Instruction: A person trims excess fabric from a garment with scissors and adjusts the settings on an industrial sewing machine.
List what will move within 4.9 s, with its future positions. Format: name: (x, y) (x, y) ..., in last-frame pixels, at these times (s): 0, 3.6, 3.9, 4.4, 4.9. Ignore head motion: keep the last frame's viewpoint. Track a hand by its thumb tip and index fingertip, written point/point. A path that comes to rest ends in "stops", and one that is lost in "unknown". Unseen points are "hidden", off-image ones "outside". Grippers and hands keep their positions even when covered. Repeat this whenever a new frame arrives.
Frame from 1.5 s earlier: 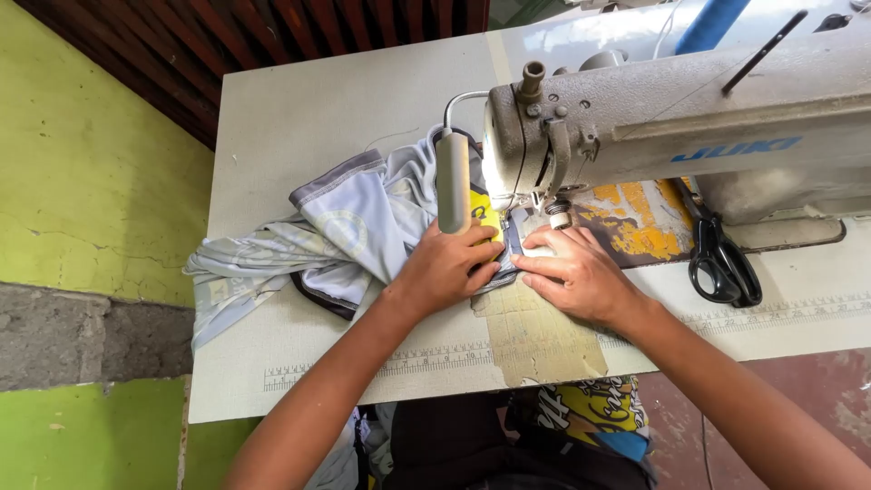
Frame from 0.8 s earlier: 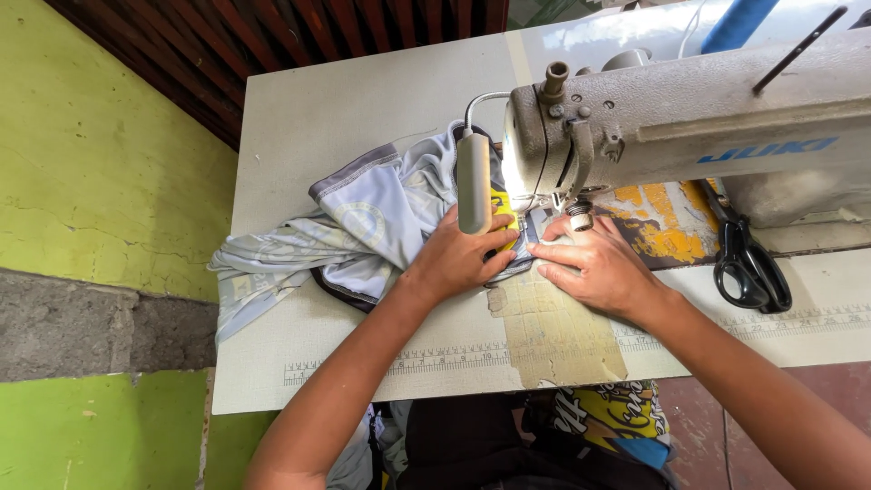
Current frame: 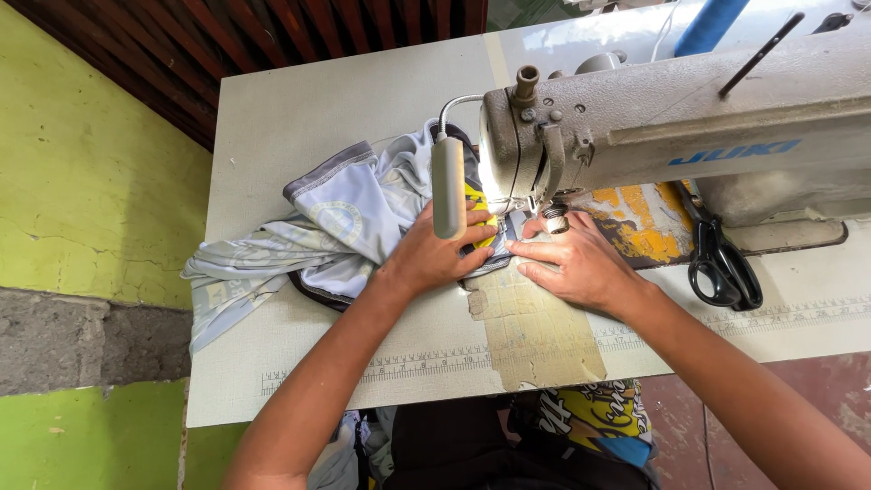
light blue jersey with dark trim: (365, 225) (351, 296) stops
black tailor scissors: (713, 250) (713, 250) (713, 250) (704, 250) (716, 269)
left hand: (490, 250)/(496, 231) (487, 324)/(472, 271) (482, 279)/(468, 276) (484, 264)/(480, 268) (486, 254)/(479, 259)

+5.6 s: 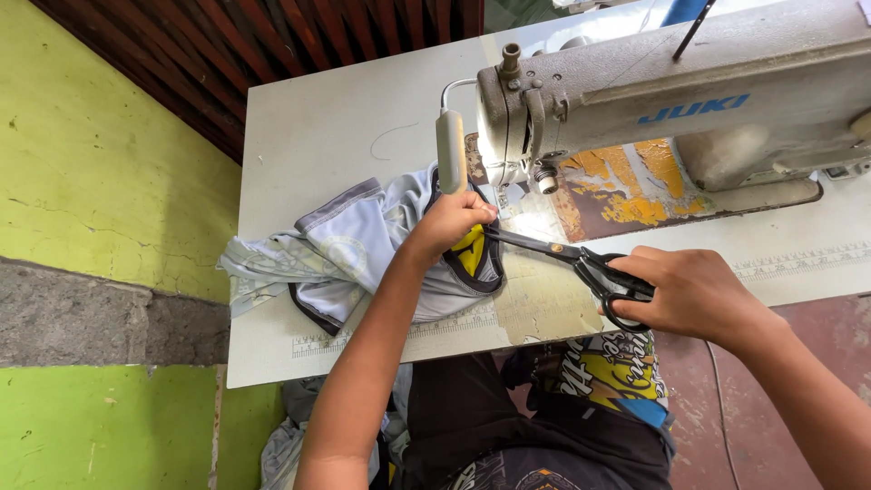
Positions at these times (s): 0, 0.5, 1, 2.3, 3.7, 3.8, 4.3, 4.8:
black tailor scissors: (582, 261) (589, 269) (591, 313) (606, 293) (595, 304) (593, 302) (577, 275) (578, 277)
left hand: (491, 217)/(482, 220) (493, 215)/(484, 219) (493, 239)/(499, 237) (484, 213)/(476, 164) (487, 254)/(485, 264) (481, 248)/(475, 260) stops
right hand: (617, 305)/(615, 272) (629, 308)/(617, 281) (629, 361)/(624, 322) (646, 339)/(636, 304) (638, 352)/(629, 312) (637, 351)/(629, 309) (617, 323)/(619, 283) (618, 321)/(616, 285)

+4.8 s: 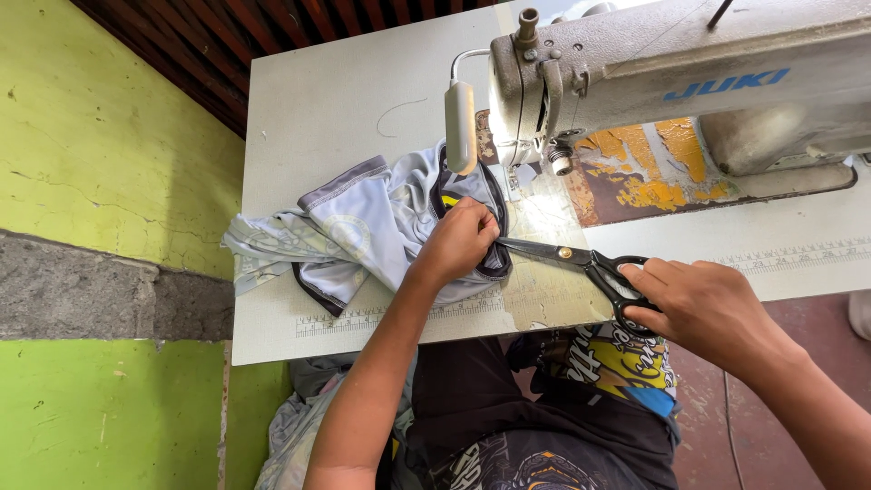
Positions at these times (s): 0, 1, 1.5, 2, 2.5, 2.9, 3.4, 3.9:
black tailor scissors: (591, 263) (589, 323) (561, 302) (668, 253) (666, 263) (609, 302) (608, 300) (585, 294)
left hand: (494, 227)/(487, 241) (476, 245)/(472, 230) (473, 244)/(467, 231) (473, 252)/(465, 243) (470, 265)/(474, 262) (470, 260)/(475, 261) (474, 268)/(470, 257) (476, 269)/(459, 246)
right hand: (630, 309)/(629, 272) (596, 372)/(629, 373) (579, 362)/(595, 331) (660, 292)/(678, 286) (669, 295)/(665, 283) (640, 375)/(651, 326) (642, 371)/(651, 320) (625, 360)/(629, 306)

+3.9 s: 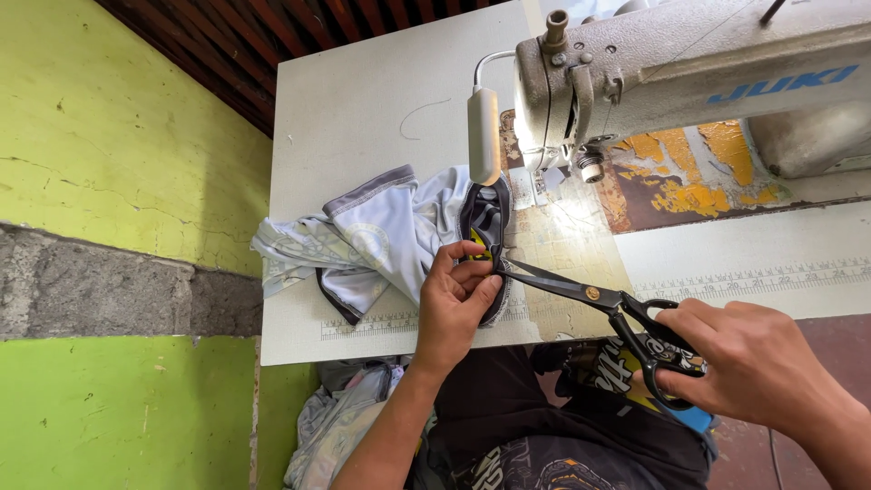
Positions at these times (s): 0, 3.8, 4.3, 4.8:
light blue jersey with dark trim: (391, 241) (416, 242) stops
black tailor scissors: (615, 306) (785, 187) stops
small metal bobbin case: hidden hidden (678, 382) (718, 343)
right hand: (658, 376)/(663, 319) (711, 346)/(712, 332) (680, 380)/(651, 349) (752, 384)/(744, 355)

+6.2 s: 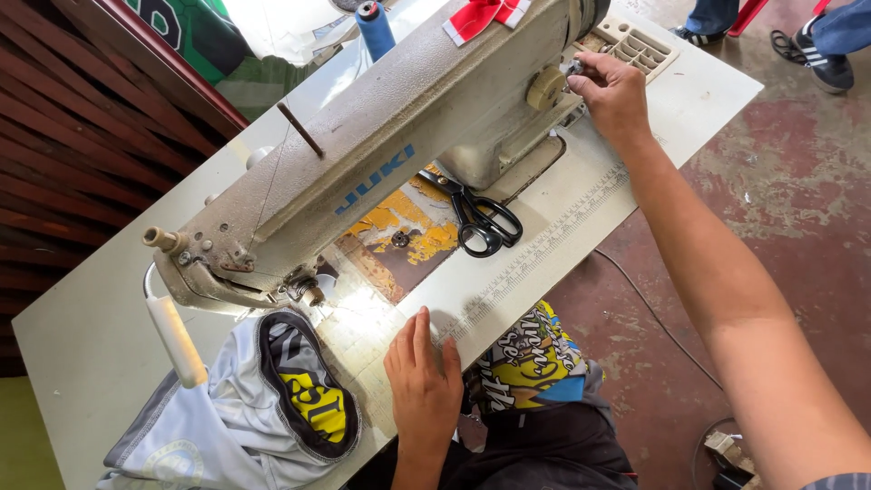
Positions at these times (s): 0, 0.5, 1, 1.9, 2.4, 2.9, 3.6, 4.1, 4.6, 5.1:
small metal bobbin: (577, 68) (585, 66) (583, 71) (606, 52) (583, 74) (586, 75) (581, 75) (585, 71) (581, 65) (584, 62)
left hand: (450, 342)/(425, 311) (450, 348)/(427, 319) (449, 355)/(428, 326) (450, 352)/(432, 323) stops
right hand: (569, 80)/(575, 54) (590, 61)/(581, 50) (586, 62)/(576, 62) (615, 47)/(598, 47) (578, 68)/(573, 61) (592, 57)/(588, 58) (581, 66)/(579, 57) (590, 58)/(585, 57) (571, 85)/(579, 60) (580, 83)/(575, 54)

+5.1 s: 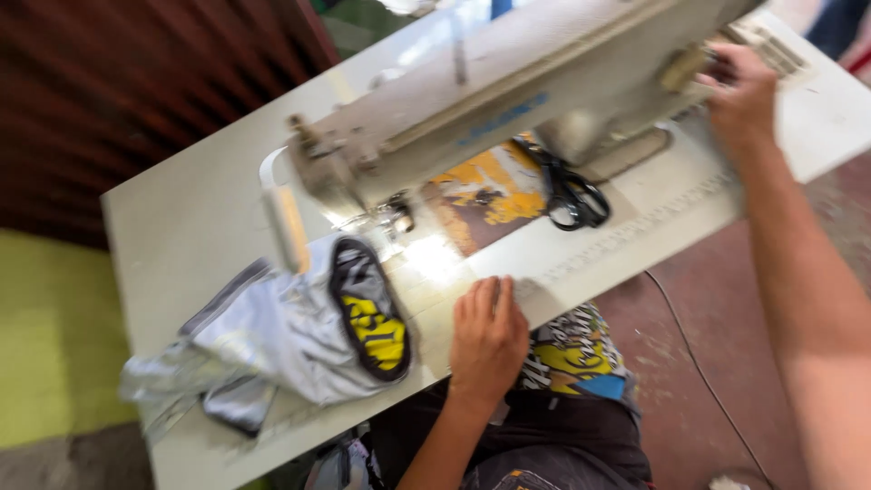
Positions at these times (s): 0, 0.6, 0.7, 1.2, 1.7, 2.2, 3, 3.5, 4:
left hand: (514, 307)/(508, 277) (499, 358)/(505, 342) (500, 380)/(509, 365) (501, 395)/(512, 378) (652, 313)/(655, 315) (692, 219)/(719, 186) (706, 203)/(743, 161) (719, 195)/(744, 163) (709, 202)/(741, 160)
right hand: (700, 79)/(703, 46) (423, 209)/(422, 202) (401, 202)/(409, 197) (487, 255)/(496, 264) (712, 299)/(709, 301) (735, 45)/(730, 56) (718, 68)/(712, 82) (704, 47)/(697, 51) (702, 45)/(729, 61)

